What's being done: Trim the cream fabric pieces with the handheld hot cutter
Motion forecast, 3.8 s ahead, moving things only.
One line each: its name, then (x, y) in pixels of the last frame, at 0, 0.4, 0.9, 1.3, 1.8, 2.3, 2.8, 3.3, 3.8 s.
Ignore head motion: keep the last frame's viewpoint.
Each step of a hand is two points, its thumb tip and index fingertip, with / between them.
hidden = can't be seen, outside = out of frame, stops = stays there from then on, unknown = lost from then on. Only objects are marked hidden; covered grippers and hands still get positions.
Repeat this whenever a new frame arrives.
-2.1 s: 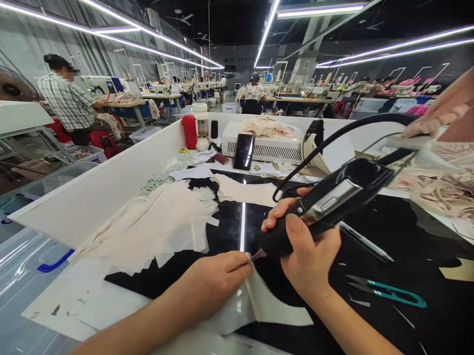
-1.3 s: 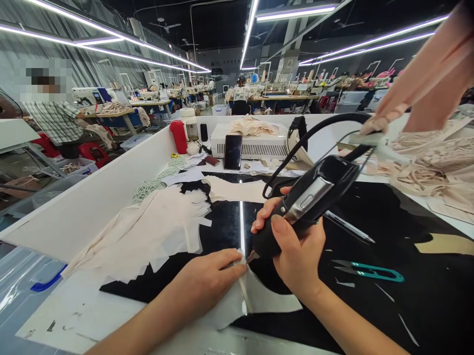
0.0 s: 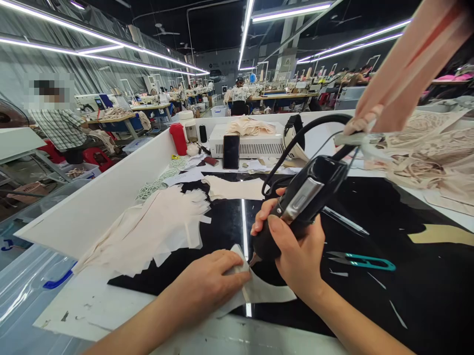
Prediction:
black handheld hot cutter: (300, 205) (310, 213) (351, 223) (352, 223) (359, 221) (357, 222) (349, 226) (342, 222) (353, 180)
cream fabric piece: (241, 293) (240, 293) (234, 277) (237, 278) (233, 275) (221, 268) (224, 273) (223, 271) (227, 285)
left hand: (239, 279)/(249, 279) (239, 280)/(249, 277) (255, 286)/(259, 289) (253, 290)/(261, 292) (250, 287)/(257, 289) (255, 294)/(261, 292) (259, 300)/(268, 295) (259, 299)/(265, 295) (227, 249)/(227, 255)
right hand: (262, 213)/(280, 201) (266, 218)/(283, 203) (294, 227)/(306, 207) (279, 227)/(298, 212) (294, 228)/(309, 208) (298, 234)/(310, 210) (287, 231)/(304, 211) (284, 226)/(299, 207) (298, 229)/(301, 213)

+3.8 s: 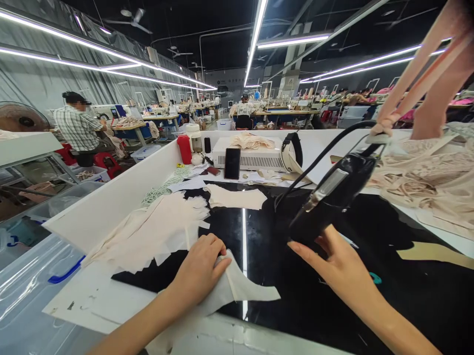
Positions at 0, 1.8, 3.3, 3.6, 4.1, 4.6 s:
black handheld hot cutter: (331, 194) (363, 206) stops
cream fabric piece: (222, 291) (224, 335) (234, 337) (232, 340) (225, 336) (228, 336)
teal thread snips: (373, 278) (260, 313) hidden (261, 310) (252, 306) (253, 305)
left hand: (225, 256)/(224, 261) (258, 297)/(240, 294) (266, 300)/(247, 297) (267, 303)/(246, 299) (257, 297)/(241, 297) (261, 299)/(244, 299)
right hand: (290, 238)/(295, 224) (257, 304)/(239, 294) unknown

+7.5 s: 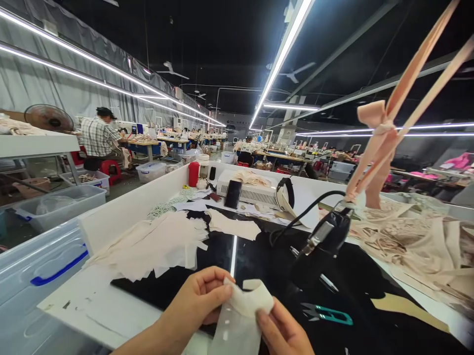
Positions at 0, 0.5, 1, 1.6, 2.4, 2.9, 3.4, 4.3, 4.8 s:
cream fabric piece: (241, 318) (225, 291) (237, 232) (234, 230) stops
cream fabric piece: hidden hidden hidden hidden (171, 252) (178, 255) (187, 268) (215, 311) (232, 343)
left hand: (240, 287)/(234, 289) (233, 256)/(228, 275) (225, 210)/(220, 219) (220, 219)/(216, 217) (186, 247)/(182, 247) (197, 245)/(190, 248) (210, 249)/(208, 246) (230, 286)/(230, 268) outside/(225, 330)

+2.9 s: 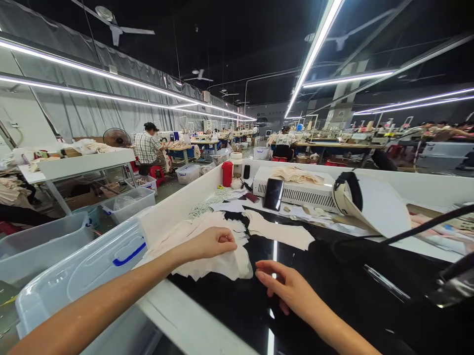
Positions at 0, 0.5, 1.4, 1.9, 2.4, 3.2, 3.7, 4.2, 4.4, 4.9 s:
black handheld hot cutter: (448, 296) (448, 296) (448, 296) (448, 296) (448, 296) (448, 296) (448, 296) (448, 296) (448, 296) (464, 297)
cream fabric piece: (218, 256) (229, 272) (267, 330) outside outside (263, 300) (263, 299) (265, 296) (262, 295) (265, 299)
left hand: (237, 248)/(230, 250) (253, 254)/(249, 250) (284, 304)/(280, 281) outside (234, 346)/(227, 341) (246, 283)/(260, 289) (274, 310)/(282, 304) (275, 309)/(282, 305) (276, 315)/(283, 308) (275, 318)/(285, 314)
right hand: (253, 272)/(253, 271) (248, 299)/(262, 314) outside/(274, 345) outside/(339, 345) outside (282, 272)/(285, 273) outside/(279, 350) outside (295, 341)/(280, 324) unknown

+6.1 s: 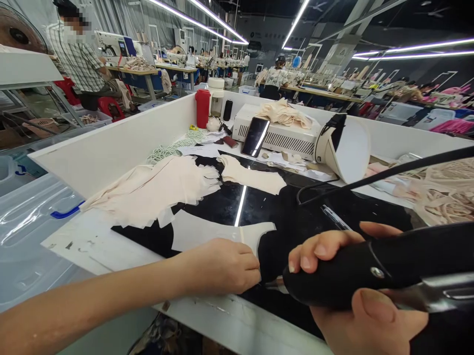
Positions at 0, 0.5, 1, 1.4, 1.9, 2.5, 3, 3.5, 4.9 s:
black handheld hot cutter: (385, 271) (387, 263) (385, 261) (385, 260) (385, 258) (384, 256) (384, 248) (382, 246) (387, 253)
left hand: (253, 273)/(246, 280) (256, 271)/(246, 279) (257, 273)/(251, 279) (254, 276)/(255, 271) (252, 285)/(255, 269) (251, 284)/(254, 270) (250, 283)/(254, 270) (251, 282)/(254, 269) (247, 287)/(253, 274)
right hand: (357, 277)/(363, 229) (355, 268)/(361, 224) (345, 263)/(357, 225) (345, 263)/(357, 224) (342, 261)/(358, 224) (341, 255)/(360, 222) (335, 247)/(354, 218) (325, 239)/(346, 221) (330, 255)/(346, 226)

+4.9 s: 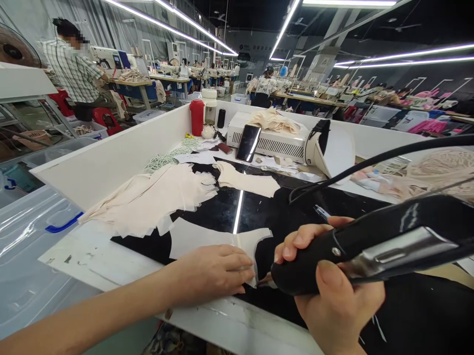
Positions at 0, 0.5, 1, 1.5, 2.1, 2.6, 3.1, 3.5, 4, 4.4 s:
black handheld hot cutter: (367, 247) (407, 222) (392, 220) (382, 220) (388, 221) (400, 228) (397, 232) (405, 234) (375, 217) (373, 218)
cream fabric piece: (218, 244) (217, 255) (212, 257) (209, 255) (209, 256) (209, 256) (213, 256) (215, 257) stops
left hand: (247, 290)/(253, 277) (258, 292)/(261, 286) (265, 277)/(269, 266) (259, 275)/(266, 264) (260, 275)/(265, 263) (257, 275)/(266, 263) (257, 272)/(265, 267) (250, 273)/(255, 270) (253, 271)/(255, 271) (254, 269)/(256, 272)
right hand: (317, 251)/(331, 224) (342, 217)/(364, 203) (330, 223)/(348, 212) (326, 218)/(342, 214) (327, 219)/(345, 218) (337, 225)/(355, 210) (334, 230)/(355, 214) (341, 233)/(358, 216) (322, 216)/(338, 201) (320, 216)/(340, 204)

